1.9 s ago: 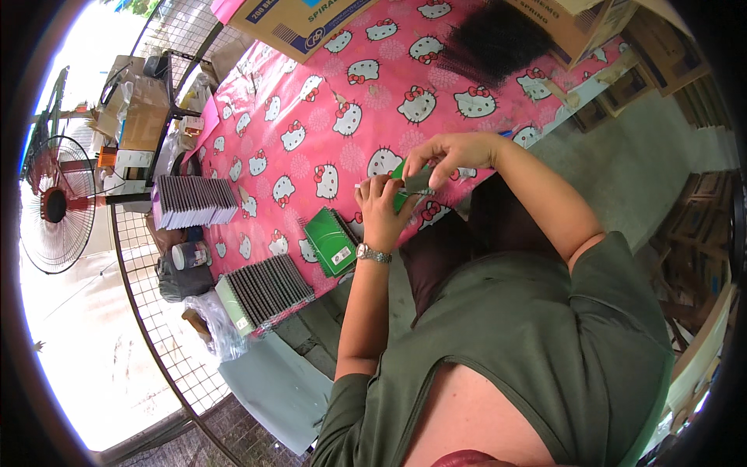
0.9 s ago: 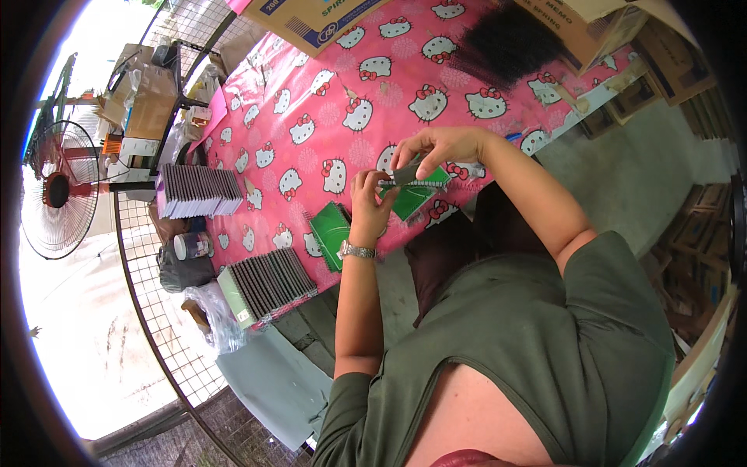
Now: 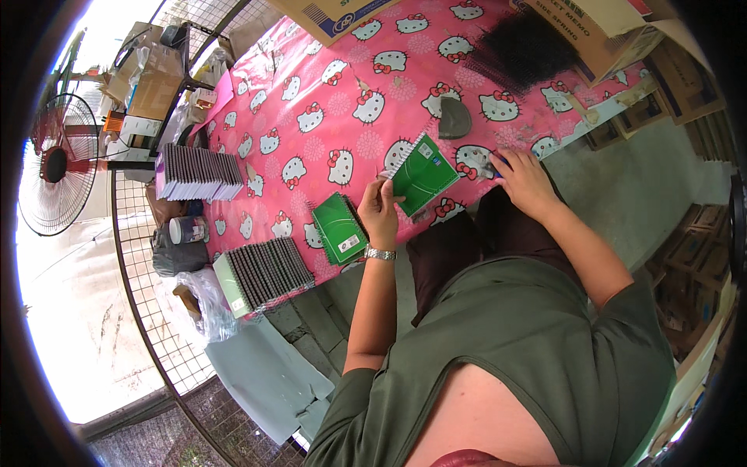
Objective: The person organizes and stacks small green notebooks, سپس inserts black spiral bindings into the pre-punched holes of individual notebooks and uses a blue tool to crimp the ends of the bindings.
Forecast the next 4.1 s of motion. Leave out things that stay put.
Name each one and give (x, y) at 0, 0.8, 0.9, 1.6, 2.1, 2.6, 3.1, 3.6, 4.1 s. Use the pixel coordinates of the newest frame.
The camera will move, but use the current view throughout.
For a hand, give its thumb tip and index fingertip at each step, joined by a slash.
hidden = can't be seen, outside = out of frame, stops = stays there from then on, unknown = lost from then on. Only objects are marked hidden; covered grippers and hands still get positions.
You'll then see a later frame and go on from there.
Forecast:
blue-handled pliers: (497, 166) (415, 204) (430, 215) (520, 148) stops
dark gray rubber pad: (454, 118) (454, 118) (454, 118) (454, 118) (454, 118) (454, 118) (454, 118) (440, 173) (441, 170)
small green notebook: (423, 175) (425, 169) (422, 169) (340, 222) stops
small green notebook: hidden hidden hidden (429, 177) (409, 179) (412, 177) (409, 179) (416, 183) (427, 185)
black spiral binding coil: (405, 158) (406, 160) (405, 163) (321, 231) stops
black spiral binding coil: hidden hidden hidden hidden (445, 153) (445, 168) (440, 178) (435, 190) (436, 187)
left hand: (389, 182)/(389, 180) (388, 189)/(387, 180) (386, 193)/(386, 184) (414, 200)/(407, 184) (408, 189)/(411, 171) (420, 181)/(414, 166) (431, 187)/(427, 173) (426, 194)/(413, 178) (431, 193)/(416, 173)
right hand: (497, 183)/(494, 155) (408, 210)/(406, 193) (407, 207)/(405, 204) (492, 78)/(493, 68) (455, 163)/(442, 155) (453, 172)/(443, 166) (443, 180)/(432, 164) (451, 187)/(436, 176) (449, 185)/(433, 171)

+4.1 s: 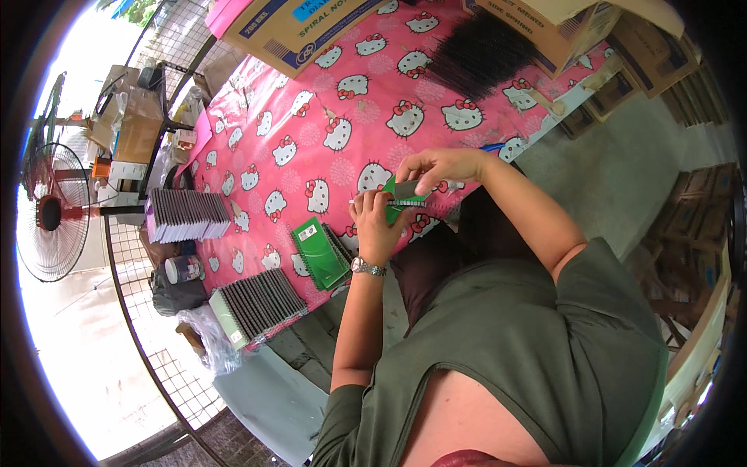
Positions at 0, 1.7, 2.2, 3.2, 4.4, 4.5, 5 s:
blue-handled pliers: (491, 148) (460, 158) (394, 217) (431, 193) (487, 146) stops
dark gray rubber pad: (407, 188) (427, 137) stops
small green notebook: (394, 204) (394, 193) (394, 193) (353, 210) (313, 253) stops
black spiral binding coil: (407, 203) (380, 178) (389, 183) (354, 208) (329, 245) stops
left hand: (406, 209)/(388, 192) (363, 207)/(364, 203) (369, 206)/(364, 200) (337, 230)/(334, 217) (390, 198)/(386, 186) (392, 194)/(387, 184) (395, 192)/(387, 183)
right hand: (419, 200)/(403, 188) (459, 165)/(458, 131) (412, 226)/(399, 198) (438, 203)/(429, 182) (425, 180)/(412, 177) (424, 179)/(412, 176) (432, 177)/(418, 177)

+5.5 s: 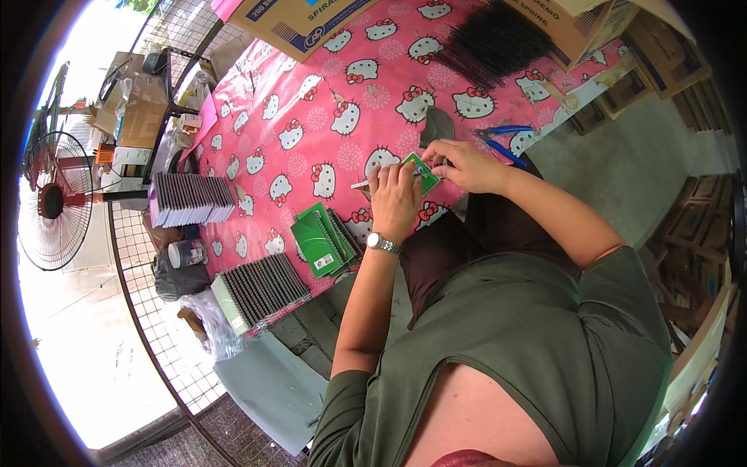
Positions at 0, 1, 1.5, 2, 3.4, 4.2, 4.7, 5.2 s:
blue-handled pliers: (497, 140) (497, 140) (497, 140) (497, 140) (386, 223) (470, 153) (479, 163) (479, 163)
dark gray rubber pad: (437, 125) (422, 177) (414, 175) (397, 176) (412, 121) stops
small green notebook: (389, 180) (397, 189) (401, 191) (405, 187) (400, 183) (312, 246) stops
small green notebook: (420, 176) (420, 176) (420, 176) (420, 176) (420, 176) (420, 176) (403, 186) (395, 203)
black spiral binding coil: (430, 170) (421, 190) (416, 190) (406, 184) (390, 176) (295, 255) stops
left hand: (416, 179)/(412, 165) (417, 196)/(402, 180) (415, 196)/(396, 177) (394, 192)/(384, 181) (376, 199)/(373, 193) (303, 265)/(295, 261) (426, 199)/(407, 180) (409, 209)/(406, 197)
right hand: (431, 164)/(421, 156) (436, 186)/(416, 179) (426, 185)/(410, 174) (410, 183)/(392, 175) (404, 225)/(393, 199) (472, 143)/(470, 128) (466, 70)/(463, 64) (454, 143)/(452, 145)

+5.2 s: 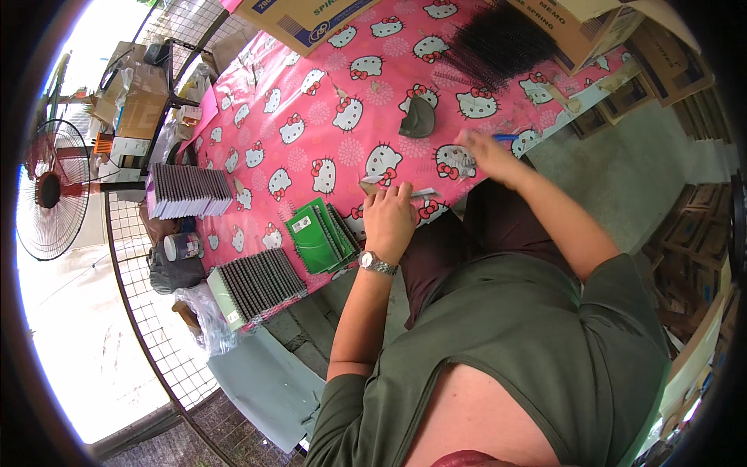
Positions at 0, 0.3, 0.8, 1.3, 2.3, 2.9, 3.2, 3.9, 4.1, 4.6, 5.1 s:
dark gray rubber pad: (417, 118) (417, 118) (417, 118) (417, 118) (417, 118) (417, 118) (417, 118) (418, 211) (420, 206) (400, 208) (413, 208)
small green notebook: (403, 196) (393, 213) (388, 215) (385, 216) (383, 222) (382, 220) (382, 221) (391, 226) (395, 222) (387, 221) (418, 221)
black spiral binding coil: hidden hidden (424, 198) (420, 201) (420, 212) (417, 211) (417, 213) (415, 223) (415, 220) (404, 217) (423, 218)
left hand: (410, 206)/(408, 193) (409, 212)/(403, 200) (401, 217)/(387, 206) (408, 215)/(399, 205) (415, 217)/(407, 205) (408, 218)/(405, 206) (408, 218)/(405, 207) (408, 223)/(398, 215) (410, 223)/(399, 213) (391, 222)/(382, 210) (412, 223)/(402, 210)
right hand: (458, 142)/(456, 143) (473, 266)/(471, 235) (440, 215)/(422, 180) (430, 197)/(418, 195) (422, 215)/(414, 197) (424, 216)/(417, 200) (419, 216)/(414, 199) (432, 216)/(409, 212) (435, 218)/(410, 213) (418, 215)/(393, 208) (432, 214)/(409, 208)

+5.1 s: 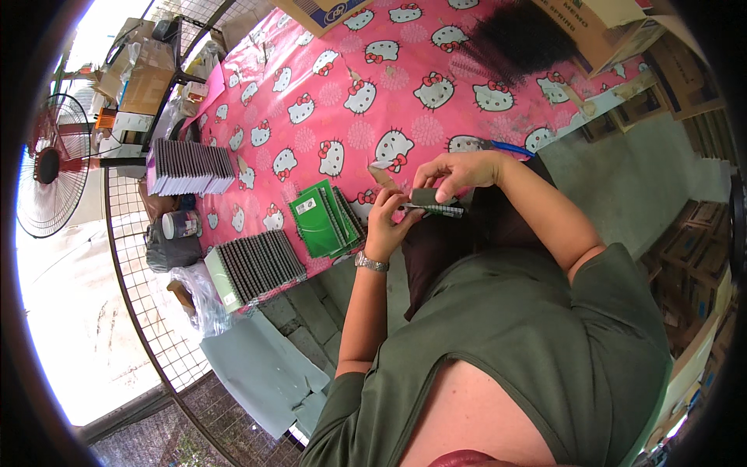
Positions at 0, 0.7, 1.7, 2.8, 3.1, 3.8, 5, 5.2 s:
blue-handled pliers: (504, 147) (504, 147) (447, 212) (415, 222) (413, 222) (429, 149) stops
dark gray rubber pad: (426, 196) (416, 194) (442, 109) stops
small green notebook: (430, 210) (425, 208) (416, 181) (418, 180) (417, 177) (324, 221) hidden hidden
bunch of green spiral notebooks: (328, 221) (328, 221) (328, 221) (328, 221) (328, 221) (329, 224) (531, 134) (530, 140)
black spiral binding coil: (432, 208) (426, 208) (411, 175) (415, 177) (412, 175) (340, 213) hidden hidden
left hand: (419, 212)/(409, 198) (413, 208)/(396, 192) (400, 194)/(393, 195) (396, 204)/(391, 195) (396, 209)/(393, 198) (303, 207)/(282, 197) (514, 155)/(517, 99) (514, 158)/(517, 103)
right hand: (443, 204)/(418, 197) (427, 204)/(408, 195) (459, 215)/(453, 168) (431, 234)/(410, 201) (429, 234)/(408, 203) (346, 197)/(355, 180) (518, 164)/(560, 122) (514, 165)/(560, 126)

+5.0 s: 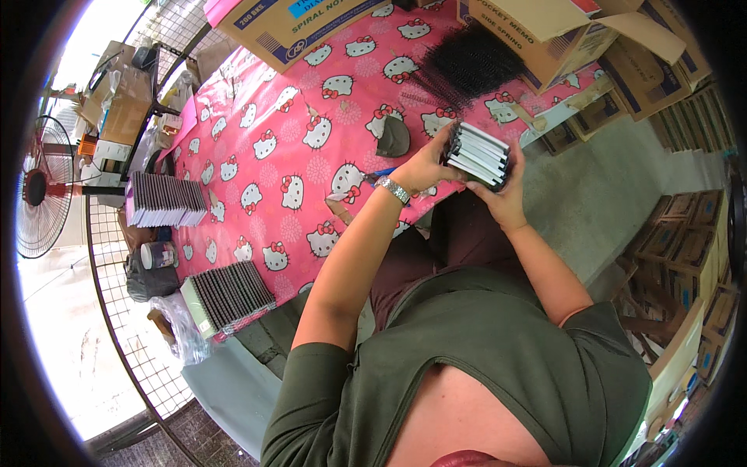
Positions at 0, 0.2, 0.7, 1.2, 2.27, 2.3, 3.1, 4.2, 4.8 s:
blue-handled pliers: (378, 176) (378, 176) (378, 176) (378, 176) (392, 171) (391, 170) (198, 316) (208, 316) (213, 315)
bunch of green spiral notebooks: (479, 155) (478, 161) (476, 163) (226, 283) (189, 303) (189, 303) (182, 311) stops
left hand: (461, 178)/(463, 123) (461, 181)/(464, 127) (461, 182)/(456, 135) (210, 297)/(218, 271) (174, 311)/(182, 310) (174, 310)/(182, 309) (207, 333)/(211, 338) (208, 337)/(210, 335) (214, 334)/(215, 334)
right hand: (465, 186)/(507, 141) (462, 187)/(508, 145) (466, 186)/(481, 157) (364, 206)/(359, 177) (404, 180)/(391, 156) (399, 179)/(388, 156) (205, 297)/(190, 300) (214, 298)/(211, 294) (214, 298)/(214, 294)

